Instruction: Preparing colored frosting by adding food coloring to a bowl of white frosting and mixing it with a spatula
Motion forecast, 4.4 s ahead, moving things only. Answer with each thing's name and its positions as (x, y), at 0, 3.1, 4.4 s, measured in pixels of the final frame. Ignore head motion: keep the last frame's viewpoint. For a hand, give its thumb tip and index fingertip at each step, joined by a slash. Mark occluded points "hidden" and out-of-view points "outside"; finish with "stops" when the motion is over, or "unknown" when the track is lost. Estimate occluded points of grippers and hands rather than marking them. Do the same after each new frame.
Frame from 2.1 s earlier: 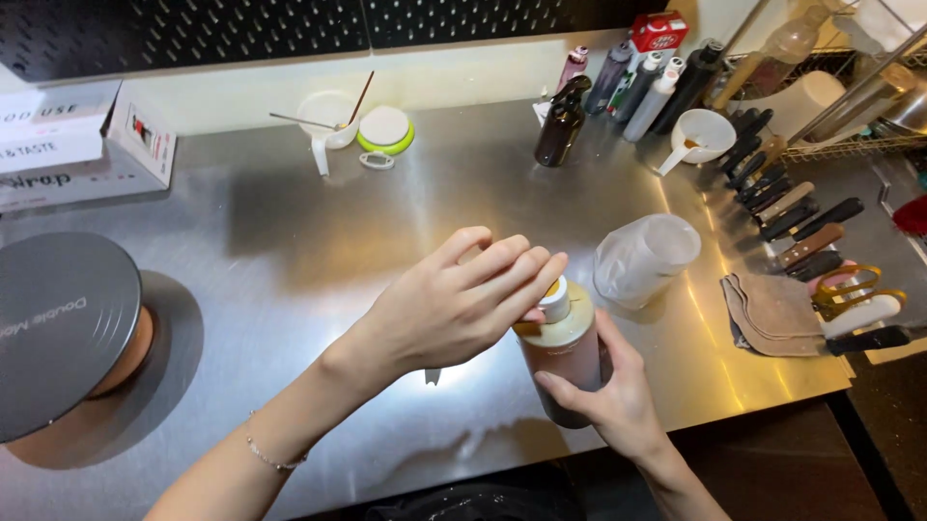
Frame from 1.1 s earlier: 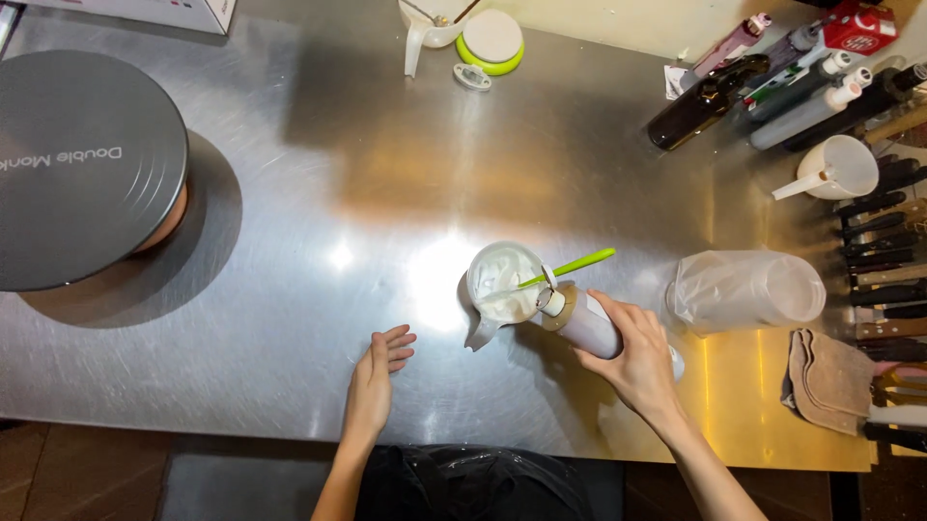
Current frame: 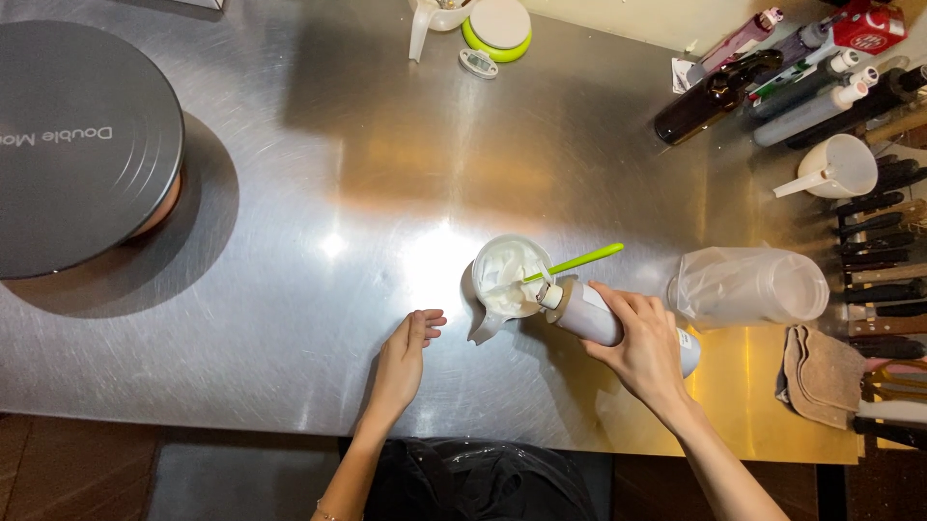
grey squeeze bottle with yellowish top: (601, 318) (647, 223) (647, 223)
large black bottle with label: (857, 110) outside (598, 397)
left hand: (417, 311)/(443, 315) (796, 306)/(769, 231) (604, 342)/(607, 308)
right hand: (589, 345)/(595, 286) outside (560, 406)/(599, 328)

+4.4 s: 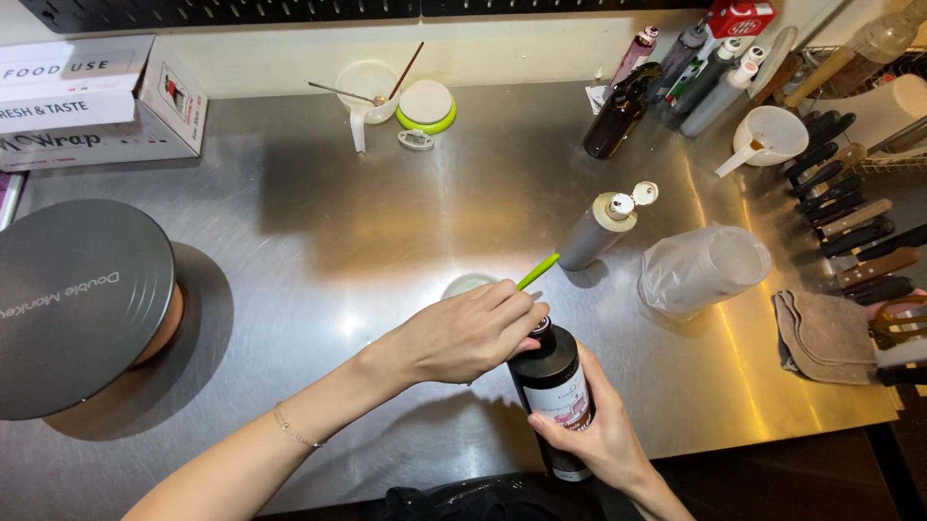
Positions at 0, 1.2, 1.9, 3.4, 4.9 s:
large black bottle with label: (556, 398) (586, 375) (564, 309) (561, 300) (709, 166)
green spatula: (536, 272) (477, 333) (389, 297) (396, 296) hidden
left hand: (540, 345)/(538, 316) (485, 344)/(482, 333) (342, 299)/(354, 302) (347, 297)/(363, 301) unknown
right hand: (534, 416)/(556, 337) (561, 396)/(590, 329) (557, 340)/(556, 264) (556, 330)/(542, 259) (746, 196)/(749, 155)

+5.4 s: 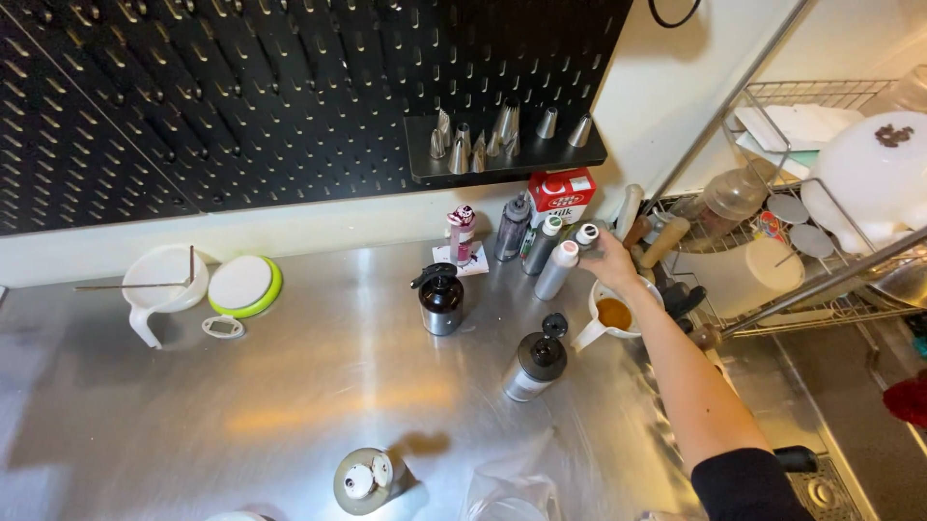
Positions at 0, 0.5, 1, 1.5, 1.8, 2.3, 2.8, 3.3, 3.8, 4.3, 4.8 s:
small dark bottle with white cap: (582, 243) outside outside outside outside outside outside outside outside outside outside
right hand: (568, 263)/(581, 233) outside/(604, 442) outside outside outside outside outside outside outside outside outside

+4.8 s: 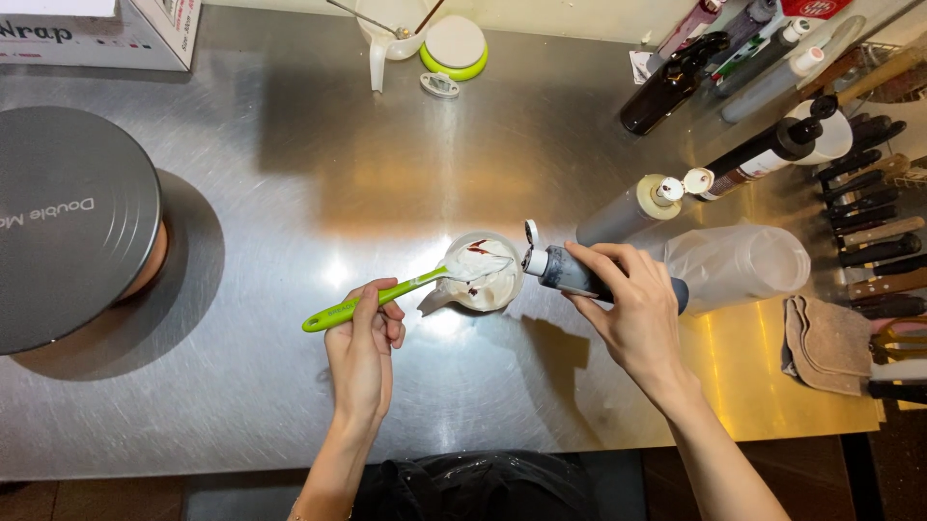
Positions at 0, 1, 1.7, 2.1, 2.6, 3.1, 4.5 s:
green spatula: (408, 285) (405, 285) (403, 285) (405, 291) (475, 309) (511, 293) (535, 314)
white spouted frosting bowl: (481, 275) (481, 275) (481, 275) (481, 275) (481, 275) (480, 272) (448, 282)
left hand: (370, 290)/(394, 284) (369, 289)/(392, 282) (367, 288)/(390, 282) (381, 292)/(398, 288) (466, 325)/(482, 312) (467, 322)/(457, 313) (395, 333)/(439, 278)
right hand: (573, 292)/(570, 253) (567, 290)/(563, 251) (566, 290)/(563, 251) (586, 280)/(627, 241) (580, 315)/(605, 283) (534, 304)/(529, 295) (600, 340)/(564, 309)

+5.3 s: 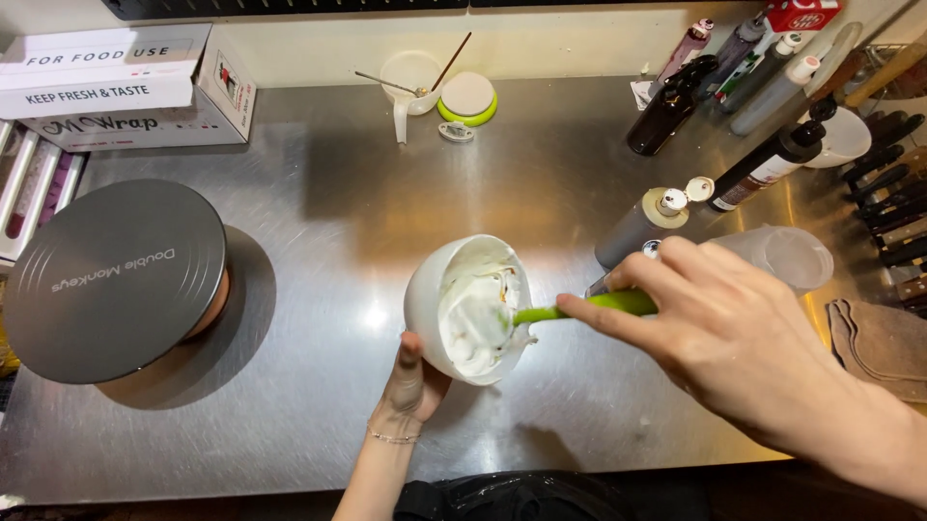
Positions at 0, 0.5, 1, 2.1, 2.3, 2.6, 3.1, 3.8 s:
green spatula: (547, 313) (536, 352) (550, 371) (527, 337) (545, 276) (511, 306) (528, 340) (542, 330)
white spouted frosting bowl: (468, 310) (458, 309) (449, 316) (456, 301) (451, 298) (453, 292) (444, 298) (452, 320)
left hand: (407, 343)/(453, 295) (412, 334)/(452, 276) (364, 340)/(437, 287) (374, 318)/(443, 272) (375, 318)/(436, 274) (380, 316)/(443, 269) (375, 320)/(433, 274) (387, 342)/(445, 295)
right hand: (634, 303)/(562, 296) (605, 372)/(562, 338) (594, 374)/(567, 387) (604, 356)/(554, 322) (625, 297)/(592, 260) (570, 335)/(526, 297) (606, 361)/(552, 325) (637, 343)/(585, 309)

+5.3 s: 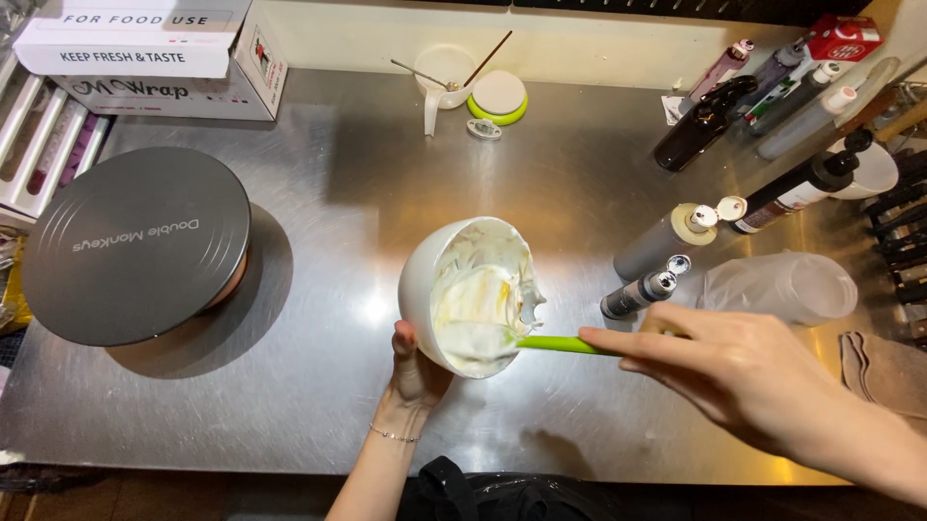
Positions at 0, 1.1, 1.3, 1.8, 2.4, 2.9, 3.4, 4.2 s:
green spatula: (553, 343) (619, 300) (554, 332) (579, 341) (590, 315) (597, 376) (556, 342) (554, 296)
left hand: (404, 330)/(464, 278) (394, 335)/(454, 278) (386, 326)/(455, 271) (390, 324)/(453, 271) (408, 303)/(457, 260) (410, 326)/(461, 277) (381, 321)/(449, 270) (404, 322)/(463, 279)
right hand: (638, 367)/(586, 330) (708, 325)/(668, 306) (624, 376)/(595, 329) (672, 363)/(616, 330) (690, 336)/(645, 298) (660, 366)/(629, 422) (657, 363)/(598, 331) (632, 332)/(587, 292)

